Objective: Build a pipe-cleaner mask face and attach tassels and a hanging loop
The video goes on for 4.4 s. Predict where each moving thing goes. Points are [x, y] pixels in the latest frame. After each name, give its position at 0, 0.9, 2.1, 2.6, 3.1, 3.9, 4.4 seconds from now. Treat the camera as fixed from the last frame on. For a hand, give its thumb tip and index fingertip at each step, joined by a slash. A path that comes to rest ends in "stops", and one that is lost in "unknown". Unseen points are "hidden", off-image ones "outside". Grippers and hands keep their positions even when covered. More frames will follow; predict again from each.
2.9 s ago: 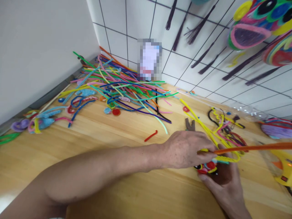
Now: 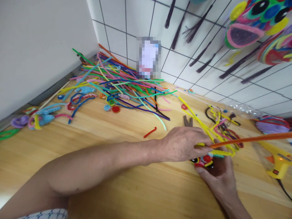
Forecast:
colorful pipe-cleaner mask with yellow ears and orange loop: [204, 159] [205, 159] [207, 162] [207, 162] [204, 160] [198, 155] [200, 155]
left hand: [211, 149]/[209, 149] [213, 149]/[209, 149] [213, 151]/[208, 152] [214, 150]/[208, 152] [213, 150]/[208, 149] [208, 148]/[204, 150] [214, 152]/[201, 150]
right hand: [195, 161]/[211, 140] [195, 162]/[209, 142] [196, 163]/[208, 145] [196, 164]/[211, 144] unknown

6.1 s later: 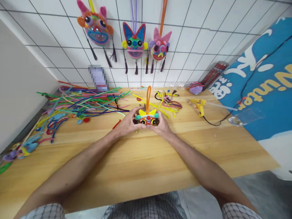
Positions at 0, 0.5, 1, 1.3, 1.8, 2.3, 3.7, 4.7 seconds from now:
left hand: [147, 126]/[144, 110] [150, 127]/[147, 114] [148, 129]/[144, 117] [148, 129]/[144, 118] [148, 130]/[143, 119] [148, 130]/[144, 118] stops
right hand: [145, 126]/[153, 108] [148, 121]/[151, 108] [147, 109]/[148, 109] [146, 110]/[148, 112] [146, 111]/[148, 113] [148, 101]/[149, 101] [144, 102]/[150, 110] [142, 106]/[148, 109]

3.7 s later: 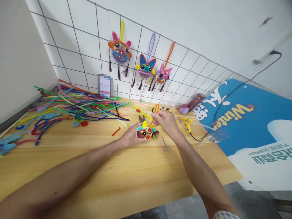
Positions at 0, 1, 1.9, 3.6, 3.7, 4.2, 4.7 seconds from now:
colorful pipe-cleaner mask with yellow ears and orange loop: [146, 132] [146, 131] [146, 131] [147, 129] [146, 127] [149, 123] [153, 113]
left hand: [147, 140]/[145, 127] [147, 140]/[145, 127] [148, 140]/[146, 129] [147, 137]/[144, 121] [147, 136]/[143, 120] [146, 133]/[141, 117] [140, 123]/[138, 116]
right hand: [151, 113]/[154, 121] [148, 117]/[152, 120] [151, 118]/[152, 119] [157, 101]/[155, 100] [158, 98]/[157, 97] [161, 88]/[161, 87] [171, 74]/[170, 74]

